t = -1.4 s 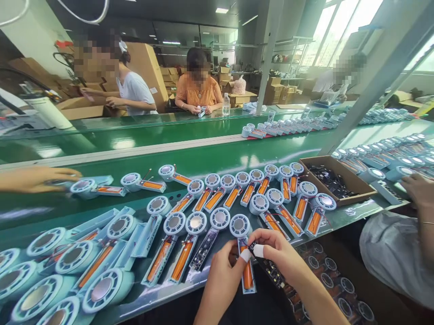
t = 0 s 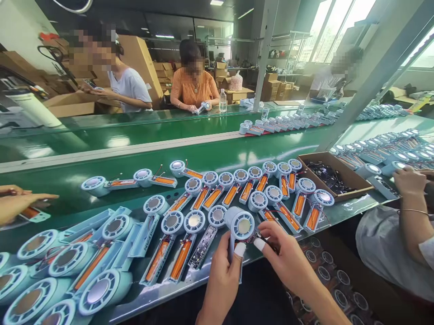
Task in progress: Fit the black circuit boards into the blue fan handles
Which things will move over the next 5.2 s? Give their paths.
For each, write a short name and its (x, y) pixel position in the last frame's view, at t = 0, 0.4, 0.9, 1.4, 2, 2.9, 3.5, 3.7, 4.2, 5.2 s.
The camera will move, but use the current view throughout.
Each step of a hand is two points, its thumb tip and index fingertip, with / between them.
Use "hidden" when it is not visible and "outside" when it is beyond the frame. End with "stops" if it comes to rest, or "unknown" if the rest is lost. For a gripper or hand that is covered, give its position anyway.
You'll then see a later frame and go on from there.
blue handheld fan with orange battery: (239, 239) (239, 243) (240, 247) (232, 239) (235, 235) (236, 233) (242, 236) (245, 237) (245, 238) (248, 232)
black circuit board: (260, 240) (246, 272) (259, 277) (252, 256) (252, 260) (249, 256) (248, 258) (250, 258) (251, 255) (252, 240)
blue handheld fan with circuit board: (207, 235) (207, 235) (207, 235) (207, 235) (207, 235) (207, 235) (207, 235) (207, 235) (207, 235) (220, 237)
left hand: (242, 243)/(239, 230) (240, 242)/(242, 242) (233, 243)/(238, 234) (232, 241)/(238, 239) (234, 240)/(231, 231) (234, 243)/(227, 232) (241, 239)/(243, 232) (242, 237)/(242, 232) (241, 241)/(244, 234) (220, 261)/(221, 247)
right hand: (259, 242)/(255, 234) (248, 289)/(260, 290) (245, 245)/(255, 275) (249, 267)/(246, 243) (246, 264)/(243, 238) (254, 265)/(243, 233) (253, 276)/(250, 236) (251, 277)/(251, 236) (254, 266)/(249, 239) (260, 257)/(250, 242)

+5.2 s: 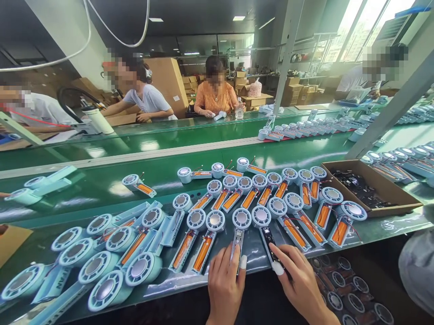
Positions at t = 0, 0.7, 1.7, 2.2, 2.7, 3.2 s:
left hand: (237, 259)/(239, 246) (212, 263)/(210, 250) outside outside (236, 257)/(240, 238) (239, 256)/(239, 239)

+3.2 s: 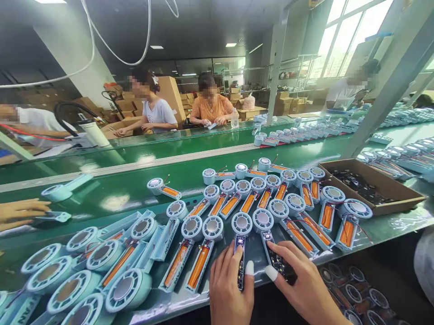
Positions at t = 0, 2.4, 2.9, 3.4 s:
blue handheld fan with orange battery: (268, 238) (262, 153) stops
blue handheld fan with circuit board: (240, 244) (255, 156) stops
blue handheld fan with orange battery: (250, 172) (250, 172) (267, 166) (275, 144)
blue handheld fan with orange battery: (273, 167) (273, 167) (277, 158) (291, 135)
right hand: (277, 268)/(266, 246) (278, 168)/(277, 165) (273, 171)/(272, 168) (283, 157)/(292, 158)

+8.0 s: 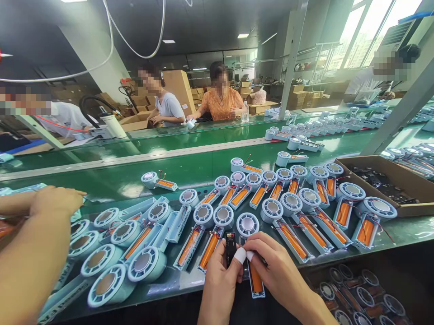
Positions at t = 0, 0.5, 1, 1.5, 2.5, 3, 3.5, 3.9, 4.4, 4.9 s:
black circuit board: (230, 247) (227, 249) (226, 250) (236, 248) (239, 248) (233, 251) (231, 253) (239, 257) (234, 254) (235, 255)
left hand: (245, 246)/(242, 249) (241, 245)/(240, 250) (240, 247)/(237, 246) (239, 258)/(246, 253) (239, 258)/(246, 249) (225, 261)/(228, 242) (223, 272)/(240, 242) (232, 271)/(243, 249) (229, 265)/(236, 255) (230, 268)/(235, 251)
right hand: (253, 252)/(243, 254) (252, 250)/(238, 245) (250, 249)/(239, 252) (251, 244)/(242, 249) (251, 248)/(243, 246) (268, 242)/(260, 243) (272, 242)/(257, 237) (246, 244)/(243, 246) (249, 249)/(238, 251) (246, 252)/(242, 256)

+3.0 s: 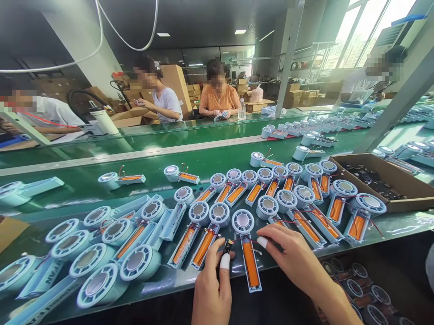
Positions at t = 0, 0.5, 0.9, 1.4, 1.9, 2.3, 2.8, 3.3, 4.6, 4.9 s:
left hand: (220, 258)/(224, 239) (218, 269)/(236, 239) (227, 267)/(238, 245) (224, 261)/(231, 252) (225, 264)/(231, 247) (228, 263)/(236, 250) (229, 256)/(232, 240) (228, 263)/(234, 240) (224, 266)/(229, 242) (227, 266)/(235, 251)
right hand: (263, 239)/(255, 239) (267, 238)/(252, 233) (241, 241)/(239, 242) (245, 245)/(233, 248) (241, 249)/(237, 252) (240, 247)/(233, 253) (252, 238)/(242, 235) (268, 261)/(255, 261) (244, 249)/(243, 250) (250, 252)/(241, 254)

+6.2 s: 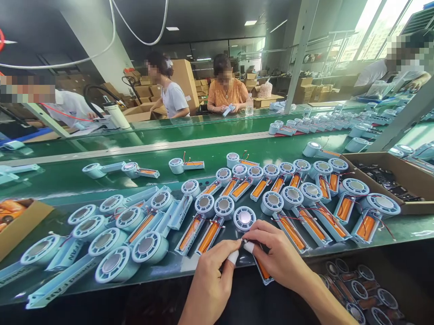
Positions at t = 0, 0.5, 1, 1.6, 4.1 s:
blue handheld fan with orange battery: (253, 243) (253, 243) (258, 254) (248, 251) (251, 246)
black circuit board: (242, 244) (247, 244) (284, 281) (275, 260) (267, 268)
left hand: (232, 253)/(245, 244) (235, 257)/(244, 249) (268, 263)/(260, 252) (246, 254)/(241, 240) (244, 250)/(239, 238)
right hand: (247, 242)/(238, 244) (250, 245)/(242, 240) (264, 247)/(262, 259) (269, 265)/(265, 253) (268, 284)/(263, 253)

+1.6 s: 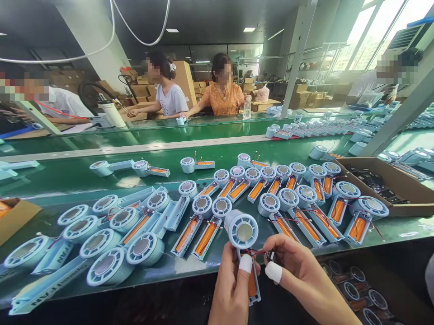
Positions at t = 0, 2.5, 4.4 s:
black circuit board: (273, 260) (265, 268) hidden
right hand: (267, 265)/(263, 254) (266, 284)/(260, 254) (361, 181)/(363, 177)

